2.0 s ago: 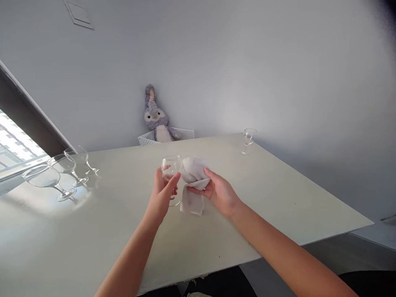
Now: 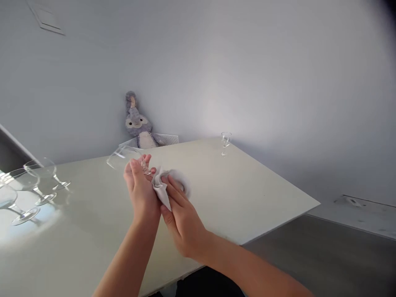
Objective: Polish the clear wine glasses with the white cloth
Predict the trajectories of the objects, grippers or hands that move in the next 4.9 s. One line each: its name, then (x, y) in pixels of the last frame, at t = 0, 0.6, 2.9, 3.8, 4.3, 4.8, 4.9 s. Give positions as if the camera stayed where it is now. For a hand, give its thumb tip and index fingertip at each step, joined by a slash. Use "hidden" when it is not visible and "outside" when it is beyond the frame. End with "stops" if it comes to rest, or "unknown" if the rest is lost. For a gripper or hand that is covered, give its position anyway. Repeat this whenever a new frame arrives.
white cloth: (167, 186) (260, 186) hidden (169, 147) (171, 197) (172, 212) (174, 210)
clear wine glass: (133, 163) (229, 147) (225, 145) stops
clear wine glass: (9, 203) (9, 203) (9, 203) (151, 176) (163, 198) (159, 222) (154, 232)
left hand: (136, 162)/(141, 159) (236, 148)/(229, 144) (19, 201)/outside (153, 187)/(147, 168) (154, 201)/(165, 184) (151, 240)/(164, 216) (148, 235)/(154, 236)
right hand: (167, 203)/(158, 179) (278, 180)/(268, 192) unknown

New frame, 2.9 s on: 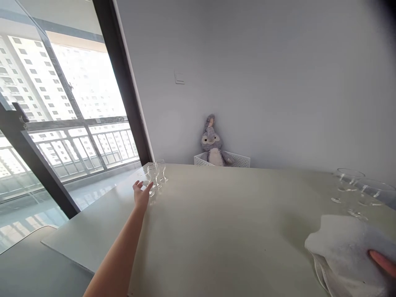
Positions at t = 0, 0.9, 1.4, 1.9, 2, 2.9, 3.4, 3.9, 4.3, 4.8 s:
white cloth: hidden (287, 185) (278, 245) (281, 267) (283, 265) (293, 282) (287, 270) (282, 265) (268, 222) (274, 260)
clear wine glass: (147, 188) (246, 204) (256, 234) (259, 267) (258, 279) (264, 256) (266, 260) (261, 254) (253, 242) (260, 238)
left hand: (152, 182)/(141, 181) (250, 219)/(241, 193) (246, 233)/(261, 220) (267, 293)/(268, 264) (270, 288)/(263, 287) (252, 252)/(285, 255) (252, 261)/(265, 234) (254, 260)/(257, 229) (263, 263)/(244, 250) (263, 246)/(241, 236)

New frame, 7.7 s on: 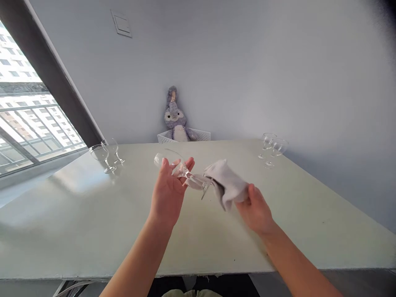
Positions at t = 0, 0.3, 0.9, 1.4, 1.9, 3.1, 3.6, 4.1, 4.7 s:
white cloth: (224, 181) (211, 194) (227, 205) (227, 197) hidden (288, 183) (286, 185) (286, 185) (283, 186)
clear wine glass: (178, 169) (185, 171) (199, 180) (196, 179) (184, 170) (289, 157) (287, 158) (287, 159) (283, 157)
left hand: (165, 160)/(183, 161) (175, 167)/(192, 164) (201, 183)/(198, 169) (202, 182)/(196, 169) (210, 181)/(198, 156) (183, 199)/(184, 191) unknown
right hand: (247, 181)/(224, 189) (216, 189)/(211, 184) (230, 167)/(226, 189) (227, 168)/(227, 188) unknown

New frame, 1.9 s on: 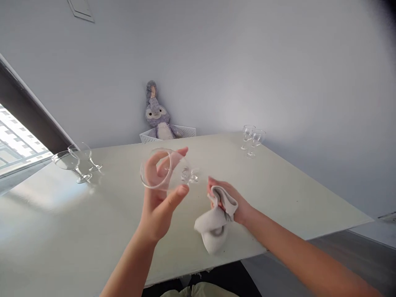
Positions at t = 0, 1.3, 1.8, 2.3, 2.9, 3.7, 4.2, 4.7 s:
white cloth: hidden (268, 170) (266, 172) (266, 172) (263, 173) (284, 186) (237, 185) (195, 204)
clear wine glass: (166, 171) (267, 146) (265, 147) (265, 148) (262, 146) (267, 144) (265, 147) (265, 147)
left hand: (190, 181)/(177, 156) (169, 201)/(170, 193) unknown

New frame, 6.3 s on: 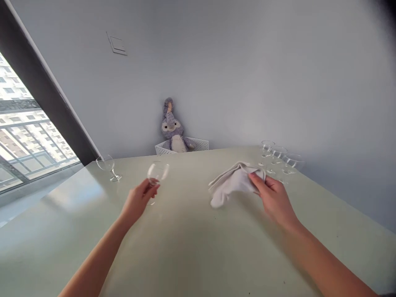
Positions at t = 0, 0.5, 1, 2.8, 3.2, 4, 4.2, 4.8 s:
white cloth: (234, 183) (217, 189) (216, 218) hidden (236, 216) (219, 235) (217, 234) (198, 259)
clear wine glass: (156, 177) (201, 193) (193, 213) (214, 260) (199, 243) (206, 235) (201, 223) (187, 208)
left hand: (157, 186)/(157, 185) (185, 197)/(191, 190) (183, 220)/(175, 227) (203, 280)/(190, 292) (196, 259)/(189, 273) (196, 243)/(195, 248) (189, 236)/(191, 234) (179, 225)/(175, 207)
right hand: (250, 176)/(252, 188) (216, 195)/(217, 203) (216, 234)/(209, 236) unknown

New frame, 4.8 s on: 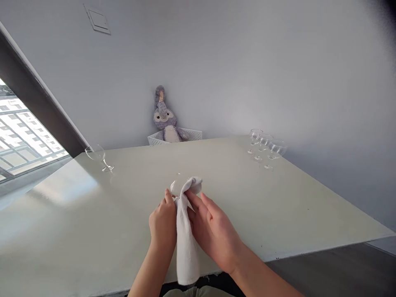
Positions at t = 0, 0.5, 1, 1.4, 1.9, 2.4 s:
white cloth: (186, 231) (198, 221) (197, 232) (210, 222) (195, 253) (183, 222)
clear wine glass: (178, 191) (183, 182) (177, 185) (172, 188) (180, 191) (173, 182)
left hand: (171, 208)/(168, 192) (180, 193)/(185, 184) unknown
right hand: (202, 192)/(181, 187) (196, 194)/(186, 186) (187, 201)/(193, 210) (200, 200)/(191, 208) (187, 217)/(186, 222) (186, 199)/(189, 208)

